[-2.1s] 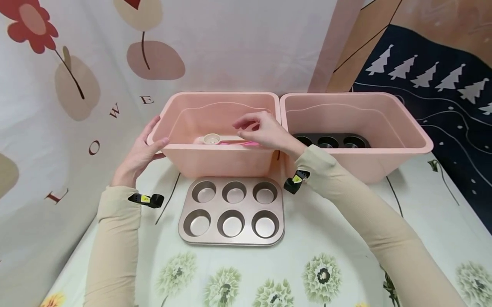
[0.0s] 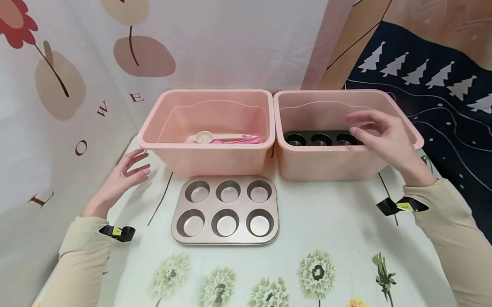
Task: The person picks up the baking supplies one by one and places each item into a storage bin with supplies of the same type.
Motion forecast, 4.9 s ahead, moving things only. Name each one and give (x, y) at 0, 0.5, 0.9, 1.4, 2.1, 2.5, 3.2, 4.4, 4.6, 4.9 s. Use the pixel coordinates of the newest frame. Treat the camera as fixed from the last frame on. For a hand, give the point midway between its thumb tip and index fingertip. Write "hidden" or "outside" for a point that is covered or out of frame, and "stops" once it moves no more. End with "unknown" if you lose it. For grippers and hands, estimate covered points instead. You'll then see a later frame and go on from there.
champagne six-cup muffin pan: (226, 209) (226, 209) (226, 209) (226, 209) (226, 209) (226, 209) (233, 209) (270, 203) (274, 203) (286, 203)
left hand: (140, 160) (143, 173) (147, 181) (159, 190) (175, 200) (178, 200) (181, 193) (212, 179) (215, 178) (226, 178)
right hand: (344, 123) (379, 122) (392, 122) (397, 126) stops

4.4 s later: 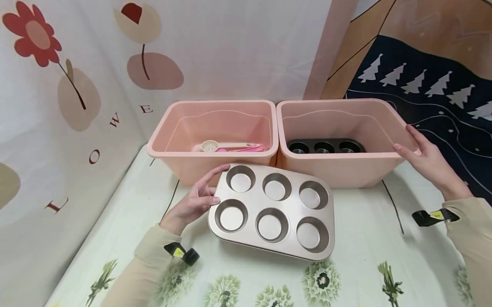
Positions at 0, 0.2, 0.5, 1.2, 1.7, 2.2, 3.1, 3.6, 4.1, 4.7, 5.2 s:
champagne six-cup muffin pan: (274, 208) (277, 208) (288, 209) (318, 214) (332, 202) (341, 172) (341, 119) (343, 119) (347, 125) (335, 139) (326, 150)
left hand: (217, 185) (220, 184) (230, 184) (258, 180) (268, 167) (270, 149) (280, 108) (289, 105) (303, 109) (306, 118) (306, 119)

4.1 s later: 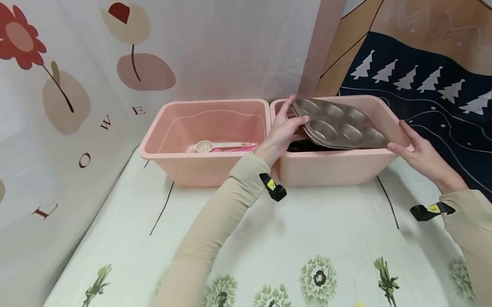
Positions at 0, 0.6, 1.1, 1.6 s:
champagne six-cup muffin pan: (340, 123) (328, 136) (319, 148) (319, 148)
left hand: (296, 107) (299, 116) (299, 118) (285, 121)

